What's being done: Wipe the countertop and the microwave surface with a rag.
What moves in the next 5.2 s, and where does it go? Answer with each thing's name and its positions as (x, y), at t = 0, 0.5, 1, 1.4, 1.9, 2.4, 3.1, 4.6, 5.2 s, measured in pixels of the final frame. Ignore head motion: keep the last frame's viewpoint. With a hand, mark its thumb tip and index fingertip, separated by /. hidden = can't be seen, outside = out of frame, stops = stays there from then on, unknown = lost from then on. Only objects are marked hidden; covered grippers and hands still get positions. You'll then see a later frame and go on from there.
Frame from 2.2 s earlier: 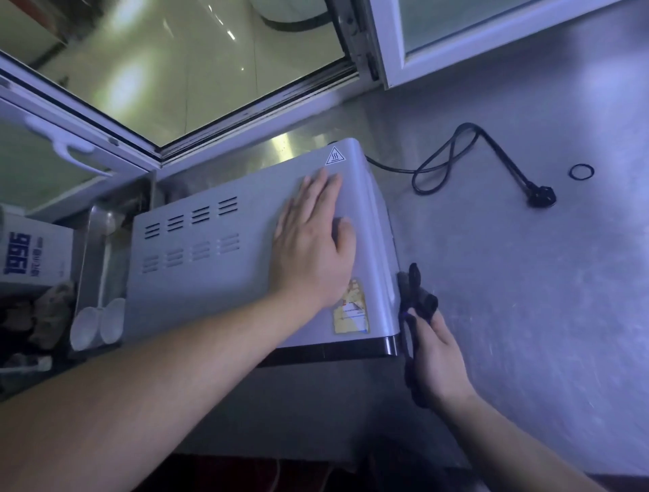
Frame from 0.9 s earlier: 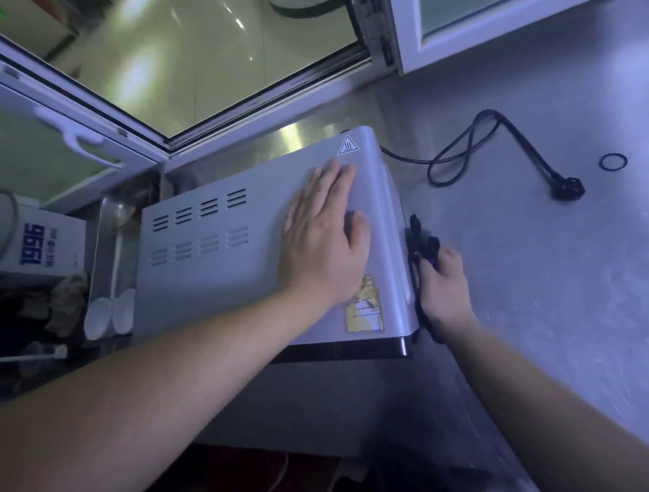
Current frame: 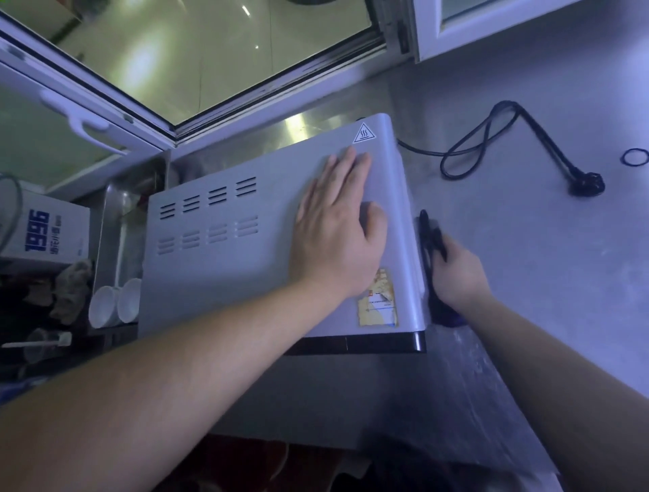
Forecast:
dark grey and purple rag: (434, 264) (450, 338) (444, 328) (425, 254) (437, 270) (419, 236) (431, 236) (437, 265) (421, 267)
right hand: (438, 250)/(432, 247) (449, 309)/(436, 307) (453, 306)/(436, 305) (424, 261)/(424, 226) (437, 255)/(430, 244) (421, 239)/(414, 205) (425, 224)/(418, 215) (430, 264)/(426, 250) (418, 276)/(410, 236)

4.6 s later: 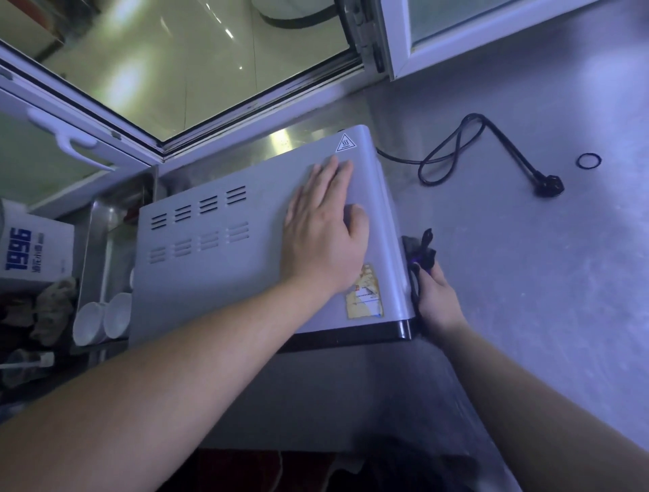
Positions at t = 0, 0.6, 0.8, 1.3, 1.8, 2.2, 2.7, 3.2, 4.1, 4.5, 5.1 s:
dark grey and purple rag: (419, 264) (401, 261) (389, 231) (368, 150) (364, 162) (370, 168) (385, 285) (327, 406) (372, 439) (366, 428) (378, 388)
silver microwave oven with power cord: (268, 246) (268, 246) (268, 246) (260, 254) (268, 250) (272, 254) (272, 255) (259, 271) (257, 268) (252, 253) (252, 253)
left hand: (347, 206)/(341, 163) (346, 205)/(339, 162) (342, 202)/(340, 162) (320, 207)/(315, 166) (286, 253)/(237, 241) (290, 257)/(236, 239) (262, 288)/(231, 236) (228, 316)/(231, 250) (253, 287)/(252, 253) (293, 262)/(283, 231) (296, 260)/(283, 225)
right hand: (413, 263)/(408, 250) (400, 270)/(390, 233) (389, 241)/(389, 198) (359, 170)/(359, 131) (348, 140)/(352, 117) (351, 145)/(365, 130) (381, 236)/(399, 220) (338, 364)/(360, 354) (374, 412)/(378, 395) (363, 417)/(348, 408) (377, 391)/(369, 371)

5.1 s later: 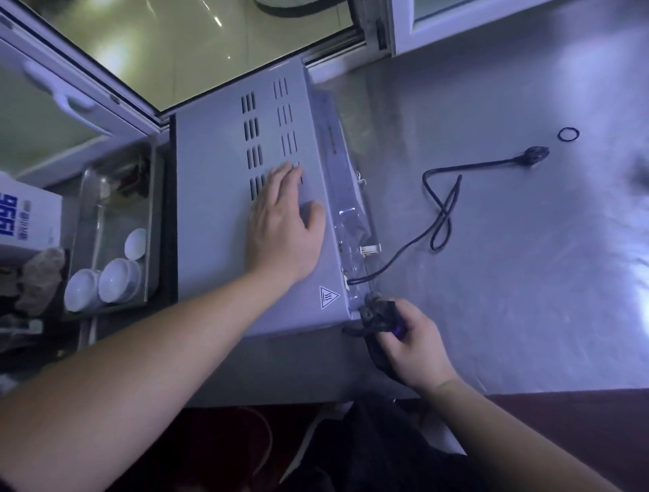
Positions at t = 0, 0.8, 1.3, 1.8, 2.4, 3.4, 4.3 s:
dark grey and purple rag: (379, 327) (376, 288) (374, 287) (377, 285) (373, 303) (368, 276) (398, 335)
right hand: (379, 330)/(371, 311) (371, 264)/(360, 266) (367, 267)/(360, 264) (369, 267)/(361, 269) (369, 289)/(358, 287) (364, 280)/(351, 269) (395, 323)/(384, 323)

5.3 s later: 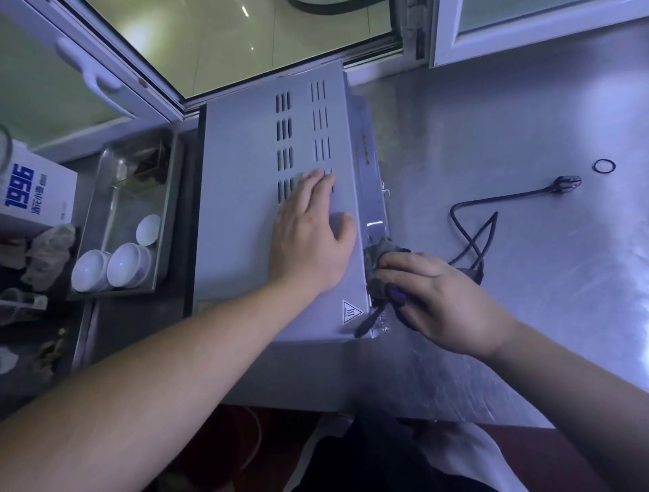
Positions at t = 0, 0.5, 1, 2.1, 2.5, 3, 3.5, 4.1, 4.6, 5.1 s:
dark grey and purple rag: (393, 279) (405, 293) (405, 285) (432, 241) (402, 237) (407, 261) (401, 247) (409, 172) (396, 176) (392, 125)
left hand: (339, 213)/(326, 177) (339, 213)/(326, 177) (337, 214)/(325, 178) (329, 165)/(326, 137) (336, 152)/(327, 120) (335, 152)/(326, 121) (334, 154)/(326, 121) (338, 151)/(329, 119) (336, 155)/(327, 122) (335, 156)/(326, 122)
right hand: (400, 291)/(375, 275) (396, 268)/(382, 264) (396, 264)/(384, 265) (431, 210)/(428, 208) (391, 210)/(386, 208) (395, 231)/(390, 236) (388, 219)/(385, 225) (406, 145)/(400, 143) (384, 156)/(383, 157) (379, 104)/(367, 112)

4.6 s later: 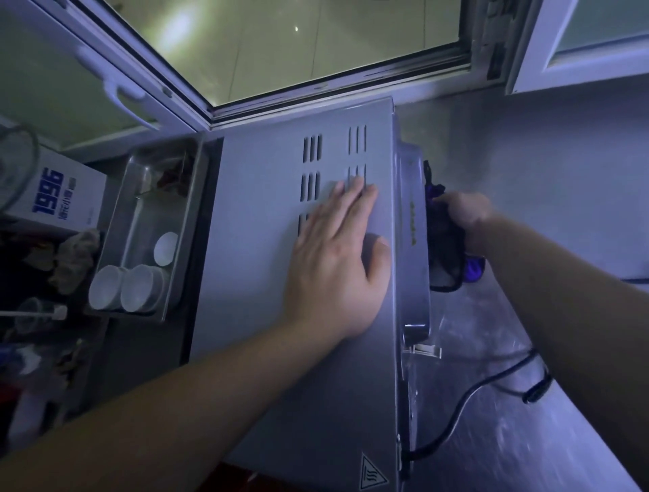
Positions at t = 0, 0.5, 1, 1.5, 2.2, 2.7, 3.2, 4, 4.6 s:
dark grey and purple rag: (446, 235) (450, 180) (422, 156) (433, 255) (444, 359) (431, 308) (437, 313) (433, 238) (437, 283)
right hand: (433, 208)/(433, 210) (436, 152)/(419, 159) (423, 161)/(413, 164) (429, 277)/(412, 247) (452, 377)/(432, 344) (438, 297)/(440, 264) (437, 284)/(425, 278) (437, 233)/(436, 208) (437, 267)/(431, 247)

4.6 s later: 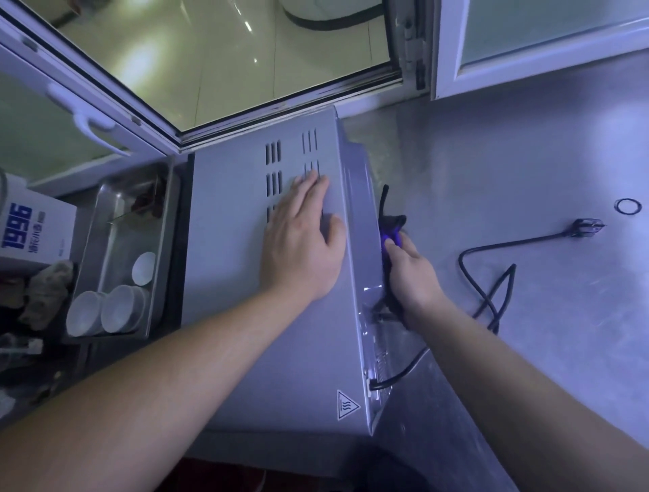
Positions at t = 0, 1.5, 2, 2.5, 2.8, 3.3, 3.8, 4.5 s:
dark grey and purple rag: (390, 254) (373, 161) (385, 201) (395, 259) (393, 275) (381, 191) (365, 176) (381, 264)
right hand: (388, 239)/(383, 225) (370, 149)/(359, 152) (385, 195)/(376, 203) (395, 253)/(395, 240) (386, 265)/(378, 252) (373, 184)/(362, 179) (361, 191)/(359, 167) (375, 284)/(375, 247)

